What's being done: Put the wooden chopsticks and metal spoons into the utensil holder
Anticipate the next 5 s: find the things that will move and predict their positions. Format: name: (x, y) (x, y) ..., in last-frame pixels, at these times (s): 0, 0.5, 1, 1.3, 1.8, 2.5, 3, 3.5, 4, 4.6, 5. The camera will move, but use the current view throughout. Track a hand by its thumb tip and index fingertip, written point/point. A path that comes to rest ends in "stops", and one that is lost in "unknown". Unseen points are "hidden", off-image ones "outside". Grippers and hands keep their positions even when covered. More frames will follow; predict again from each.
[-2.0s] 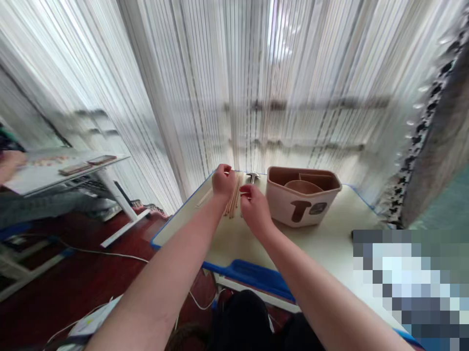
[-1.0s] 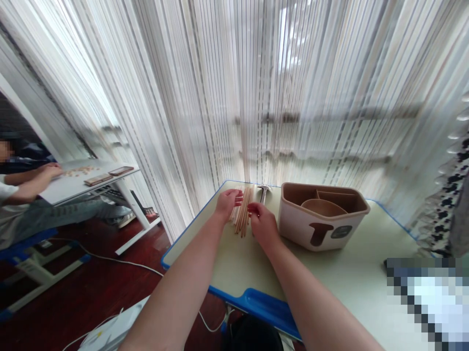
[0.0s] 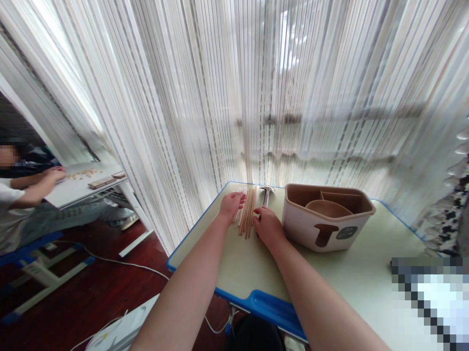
wooden chopstick: hidden hidden hidden hidden hidden hidden (246, 206) (239, 202) (239, 195) (247, 186) (263, 184)
left hand: (243, 192)/(246, 197) (245, 194)/(247, 198) (242, 192)/(244, 198) (242, 193)/(245, 198) (242, 193)/(244, 198) (239, 194)/(241, 198) (241, 196)/(239, 199) (239, 194)/(237, 192) (240, 185)/(239, 184) (253, 167)/(253, 171) (273, 150)/(267, 154)
right hand: (255, 216)/(253, 212) (254, 220)/(252, 222) (253, 221)/(253, 222) (252, 220)/(252, 221) (256, 219)/(255, 220) (256, 215)/(256, 211) (251, 214)/(251, 213) (246, 219)/(245, 216) (244, 218)/(241, 221) (244, 212)/(242, 214) (263, 212)/(259, 212)

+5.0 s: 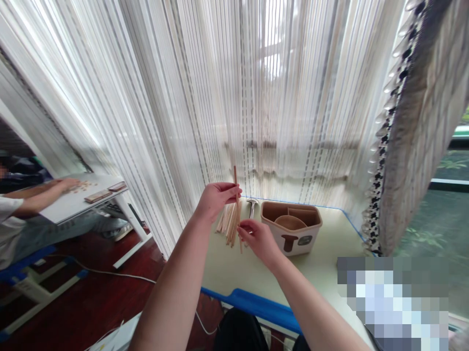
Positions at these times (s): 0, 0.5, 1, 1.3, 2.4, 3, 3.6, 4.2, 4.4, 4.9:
wooden chopstick: (238, 209) (301, 185) (326, 177) (325, 172) (315, 192) (319, 203) stops
left hand: (242, 188)/(241, 186) (311, 175)/(307, 168) (338, 173)/(335, 165) (337, 166)/(332, 160) (331, 175)/(325, 172) (330, 187)/(326, 185) (329, 189)/(326, 187) (329, 192)/(327, 186) (328, 192)/(324, 185) (294, 184)/(293, 184)
right hand: (239, 229)/(237, 228) (298, 201)/(294, 198) (323, 193)/(318, 190) (325, 185)/(320, 184) (315, 201)/(311, 200) (321, 205)/(316, 204) (322, 206)/(316, 205) (324, 207)/(319, 207) (327, 208)/(323, 206) (319, 199)/(315, 196)

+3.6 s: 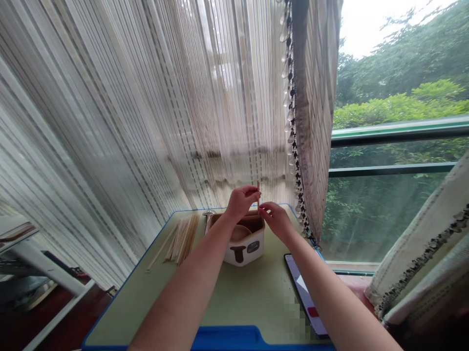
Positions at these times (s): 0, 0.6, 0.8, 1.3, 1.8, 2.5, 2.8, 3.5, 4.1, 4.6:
wooden chopstick: (259, 208) (259, 208) (260, 207) (246, 209) (233, 211) stops
left hand: (261, 194)/(260, 191) (262, 196)/(261, 190) (260, 197)/(259, 190) (227, 196)/(229, 195) (157, 223)/(161, 222) (172, 224)/(177, 224) (171, 229)/(176, 229) (165, 232)/(174, 234) (171, 233)/(180, 236) (179, 231)/(183, 235)
right hand: (261, 210)/(257, 209) (262, 211)/(260, 210) (265, 210)/(263, 209) (249, 207)/(248, 203) (175, 250)/(178, 243) (186, 265)/(184, 262) (185, 265)/(181, 263) (182, 270)/(187, 269) (189, 265)/(194, 263) (191, 260)/(198, 262)

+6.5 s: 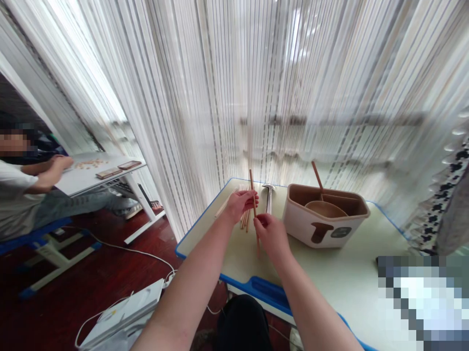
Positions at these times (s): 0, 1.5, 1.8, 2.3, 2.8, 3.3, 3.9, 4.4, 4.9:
wooden chopstick: (254, 209) (320, 164) (311, 163) (312, 157) (314, 159) (310, 172) (313, 181) stops
left hand: (254, 192)/(256, 194) (336, 138)/(329, 139) (325, 140)/(320, 139) (332, 134)/(325, 130) (334, 142)/(328, 139) (321, 149)/(316, 147) (328, 154)/(323, 154) (326, 155)/(323, 156) (325, 156)/(321, 158)
right hand: (255, 219)/(253, 221) (340, 171)/(333, 173) (327, 169)/(320, 170) (332, 163)/(325, 163) (331, 170)/(324, 170) (326, 177)/(320, 177) (326, 176)/(320, 178) (323, 179)/(318, 183) (323, 179)/(321, 183)

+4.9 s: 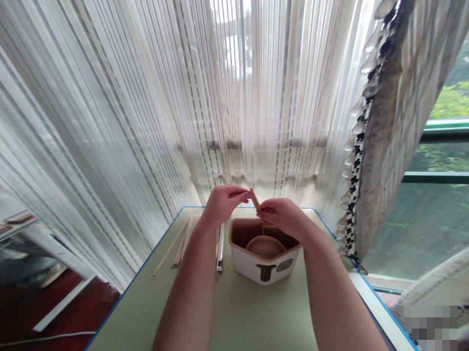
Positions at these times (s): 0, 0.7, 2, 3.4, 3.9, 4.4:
wooden chopstick: (259, 208) (263, 211) (263, 217) stops
left hand: (252, 195)/(252, 193) (262, 195)/(261, 190) (176, 223)/(182, 218) (190, 246)/(192, 235) (188, 241)/(191, 234) (187, 240)/(189, 234)
right hand: (259, 214)/(259, 217) (261, 219)/(261, 219) (201, 255)/(199, 234) (199, 288)/(201, 285) (196, 291)/(204, 286) (193, 278)/(199, 283)

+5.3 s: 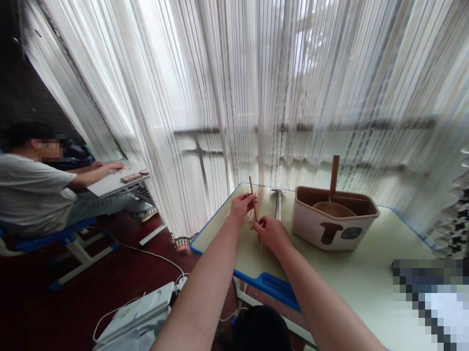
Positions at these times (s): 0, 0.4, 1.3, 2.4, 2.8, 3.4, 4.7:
wooden chopstick: (255, 210) (255, 211) (260, 208) (356, 176) (357, 152) (342, 148) (339, 162)
left hand: (254, 195)/(253, 195) (252, 192)/(252, 192) (255, 191)/(256, 191) (367, 150)/(358, 151) (362, 144)/(355, 143) (349, 148)/(345, 145) (346, 147)/(343, 147)
right hand: (257, 222)/(260, 226) (257, 221)/(258, 226) (262, 213)/(261, 218) (353, 184)/(346, 187) (356, 170)/(351, 174) (346, 169)/(341, 172) (344, 175)/(338, 175)

